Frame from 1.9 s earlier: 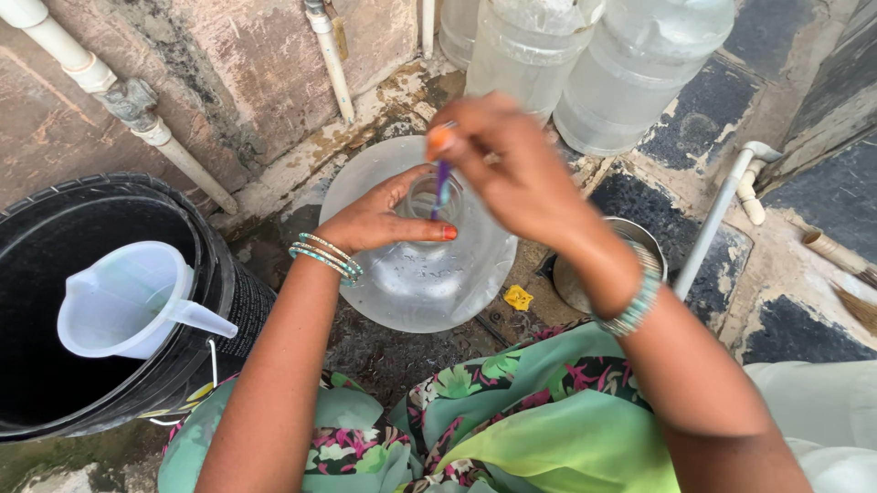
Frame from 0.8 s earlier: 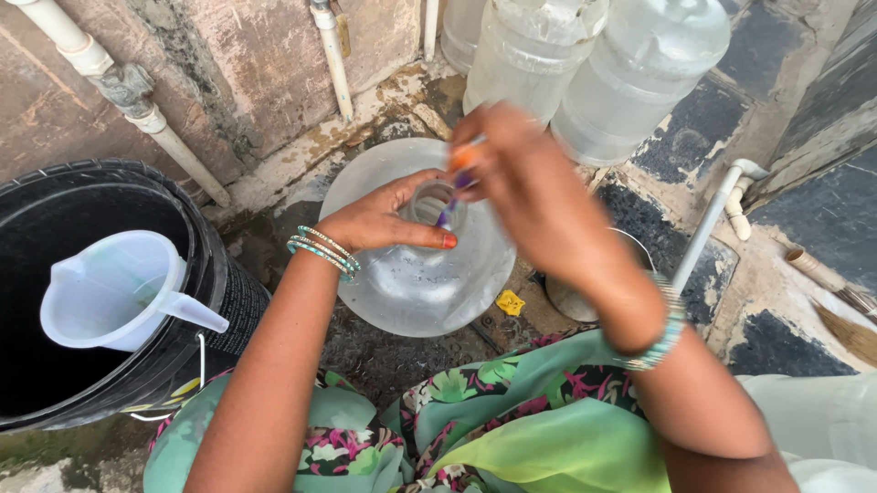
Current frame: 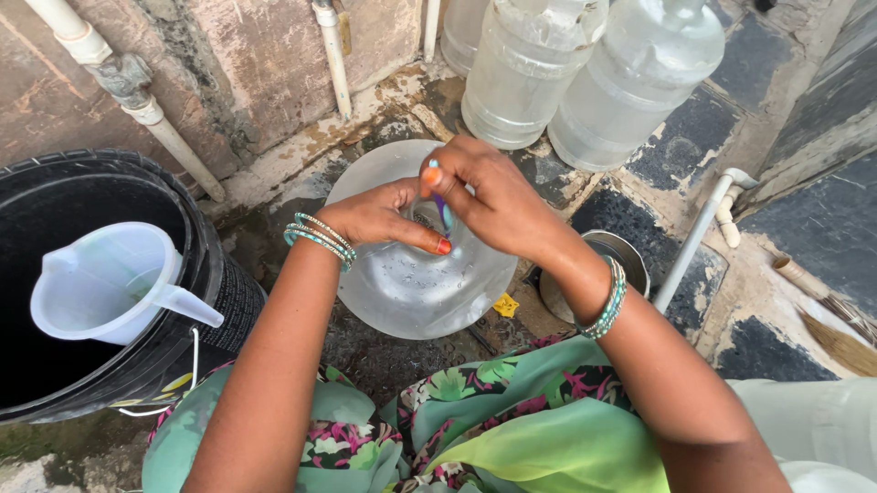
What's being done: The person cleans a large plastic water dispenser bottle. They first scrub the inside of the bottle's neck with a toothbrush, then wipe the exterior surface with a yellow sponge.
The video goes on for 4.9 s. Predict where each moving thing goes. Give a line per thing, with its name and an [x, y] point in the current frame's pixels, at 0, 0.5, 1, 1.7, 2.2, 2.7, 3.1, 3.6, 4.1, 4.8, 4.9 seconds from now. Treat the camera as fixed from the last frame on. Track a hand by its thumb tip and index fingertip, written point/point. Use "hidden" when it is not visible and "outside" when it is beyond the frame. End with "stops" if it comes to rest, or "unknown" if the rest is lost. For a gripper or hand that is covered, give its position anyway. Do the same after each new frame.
large clear plastic water bottle: [421, 240] [422, 239] [422, 241] [429, 240] [430, 246] [422, 232] [434, 245] [442, 241] [430, 231] [432, 236] [424, 234]
purple and light blue toothbrush: [441, 203] [436, 209] [437, 204] [439, 209] [447, 205] [456, 176] [447, 205] [457, 198] [454, 164] [461, 171] [453, 169]
left hand: [441, 253]/[462, 213] [437, 243]/[456, 204] [441, 247]/[460, 200] [451, 252]/[465, 211] [452, 264]/[464, 234] [448, 229]/[467, 183] [453, 255]/[468, 220] [464, 248]/[477, 196] [467, 213]/[478, 152] [456, 256]/[449, 150] [444, 257]/[443, 153]
right hand: [430, 175]/[430, 183] [423, 182]/[429, 187] [429, 179]/[432, 183] [433, 206]/[438, 201] [435, 152]/[444, 188] [472, 137]/[457, 159] [428, 183]/[427, 180] [442, 143]/[454, 174] [467, 142]/[461, 154] [455, 148]/[461, 157] [442, 156]/[449, 155]

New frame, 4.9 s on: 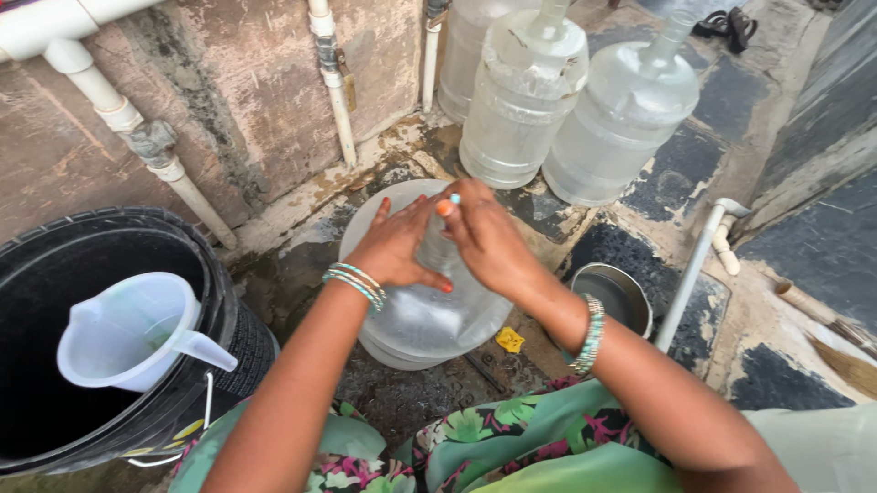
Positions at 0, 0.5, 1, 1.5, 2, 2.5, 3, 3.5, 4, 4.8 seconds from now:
purple and light blue toothbrush: [452, 214] [484, 187] [486, 185] [472, 210] [464, 222] [463, 230] [470, 229] [475, 224] [454, 231] [496, 191]
left hand: [448, 296]/[442, 198] [463, 278]/[456, 206] [450, 299]/[427, 201] [452, 310]/[438, 209] [451, 314]/[440, 208] [452, 318]/[453, 205] [454, 314]/[454, 212] [479, 284]/[448, 205] [452, 279]/[449, 199] [442, 305]/[450, 199]
right hand: [441, 202]/[448, 200] [484, 160]/[475, 162] [508, 145]/[495, 165] [465, 171]/[466, 193] [450, 184]/[454, 204] [451, 200]/[457, 210] [458, 192]/[464, 210] [475, 191]/[476, 213] [456, 212]/[461, 220] [516, 154]/[507, 149]

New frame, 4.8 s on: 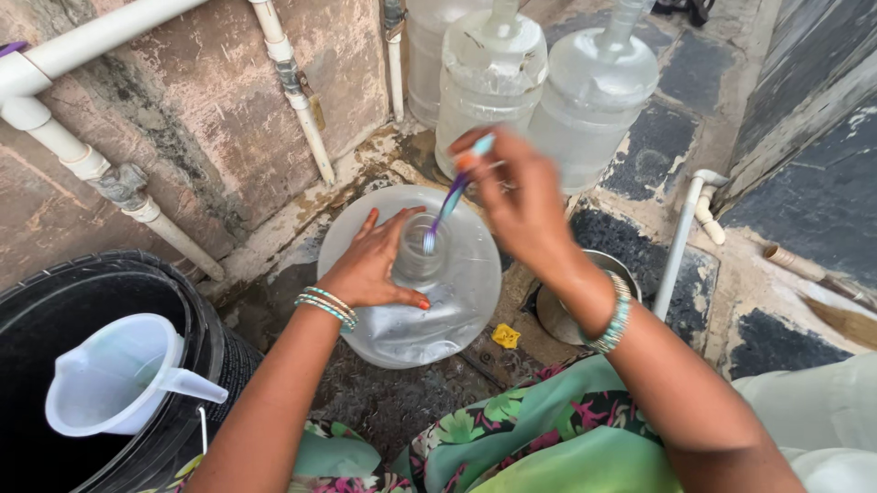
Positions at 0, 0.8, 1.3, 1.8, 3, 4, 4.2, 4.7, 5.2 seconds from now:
large clear plastic water bottle: [410, 277] [416, 278] [415, 278] [415, 278] [420, 278] [422, 285] [426, 284] [425, 285] [417, 286]
purple and light blue toothbrush: [454, 196] [430, 237] [432, 240] [446, 225] [439, 250] [452, 247] [458, 245] [453, 254] [439, 276]
left hand: [426, 312]/[421, 207] [425, 319]/[416, 210] [424, 314]/[421, 215] [421, 317]/[418, 217] [457, 294]/[434, 214] [441, 303]/[453, 228] [443, 301]/[458, 237] [436, 299]/[451, 233] [433, 298]/[441, 222]
right hand: [466, 158]/[459, 154] [411, 209]/[425, 211] [414, 210]/[429, 219] [442, 193]/[446, 205] [422, 215]/[431, 228] [452, 210]/[458, 228] [456, 198]/[459, 223] [451, 213]/[455, 234] [431, 265]/[438, 251]

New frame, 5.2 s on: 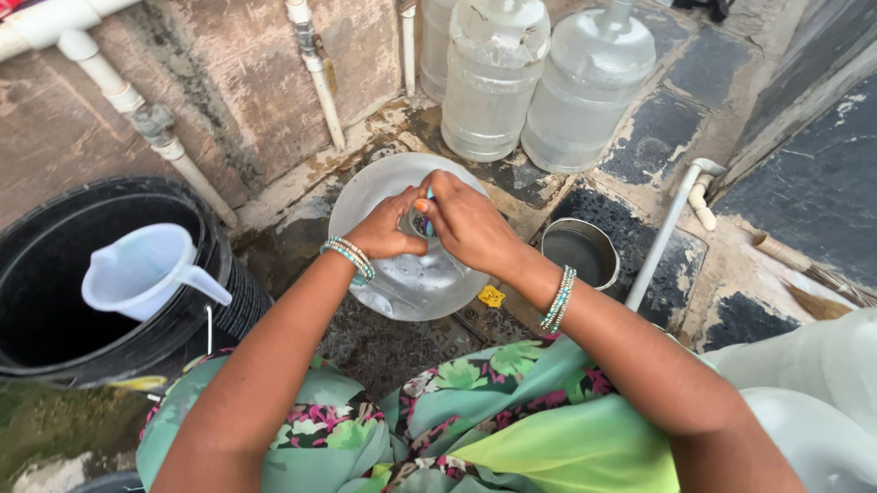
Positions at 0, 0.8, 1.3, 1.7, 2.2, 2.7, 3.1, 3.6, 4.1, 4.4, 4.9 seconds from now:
large clear plastic water bottle: [412, 237] [429, 236] [439, 245] [432, 230] [422, 231] [420, 230] [421, 232] stops
purple and light blue toothbrush: [429, 216] [473, 189] [456, 214] [470, 182] [461, 206] [476, 187] [497, 175] [478, 211] [496, 184] [484, 197] [477, 205]
left hand: [426, 248]/[440, 180] [450, 248]/[461, 187] [455, 267]/[473, 225] [479, 236]/[457, 184] [454, 252]/[468, 191] [448, 253]/[459, 191] [446, 272]/[459, 193] [436, 298]/[468, 194] [446, 281]/[454, 191] [458, 269]/[467, 196] [443, 294]/[465, 194]
right hand: [422, 205]/[429, 194] [479, 170]/[476, 180] [455, 217]/[457, 207] [485, 160]/[470, 169] [466, 194]/[462, 195] [496, 169]/[494, 177] [521, 136]/[515, 151] [484, 197]/[480, 203] [523, 154]/[509, 174] [493, 173]/[484, 192] [481, 182]/[478, 198]

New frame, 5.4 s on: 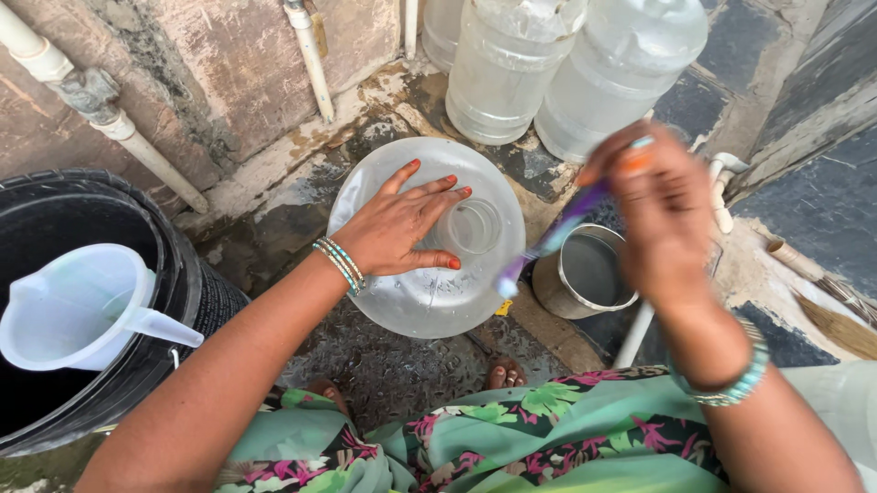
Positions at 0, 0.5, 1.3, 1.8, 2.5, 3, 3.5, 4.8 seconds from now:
purple and light blue toothbrush: [573, 216] [485, 226] [510, 217] [475, 247] [483, 221] [506, 193] [450, 228] [495, 197]
left hand: [458, 270]/[464, 190] [449, 305]/[469, 201] [442, 309]/[469, 207] [435, 316]/[476, 207] [456, 308]/[463, 207] [469, 275]/[436, 184] [452, 288]/[431, 193] [458, 259]/[451, 195]
right hand: [629, 152]/[591, 185] [491, 208]/[491, 211] [541, 181]/[530, 198] [472, 238]/[476, 235] [492, 188]/[485, 203] [544, 166]/[515, 183] [452, 200]/[441, 214] [534, 156]/[505, 175]

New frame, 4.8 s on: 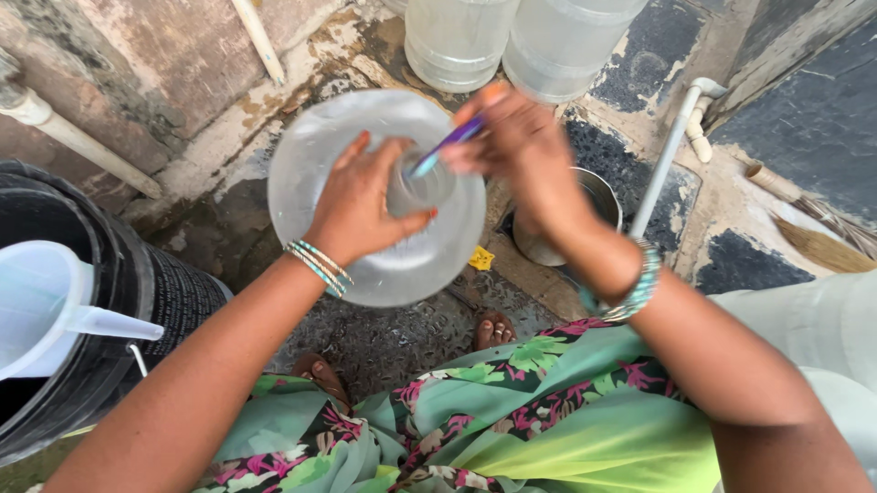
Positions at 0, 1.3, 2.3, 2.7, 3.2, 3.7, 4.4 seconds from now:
large clear plastic water bottle: [377, 199] [332, 163] [349, 165] [347, 173] [314, 194] stops
purple and light blue toothbrush: [452, 141] hidden [543, 225] stops
small yellow sponge: [480, 257] [471, 236] [544, 171] [467, 105] [416, 123] [406, 150] [407, 136]
left hand: [428, 217]/[413, 148] [377, 147]/[333, 98] [403, 139]/[365, 92] [410, 134]/[380, 89] [387, 141]/[375, 88] [382, 144]/[366, 139] [372, 185]/[366, 142]
right hand: [495, 92]/[466, 118] [479, 226]/[473, 226] [537, 155]/[534, 151] [463, 89]/[455, 83] [414, 91]/[407, 79] [418, 140]/[419, 136] [415, 139]/[429, 133]

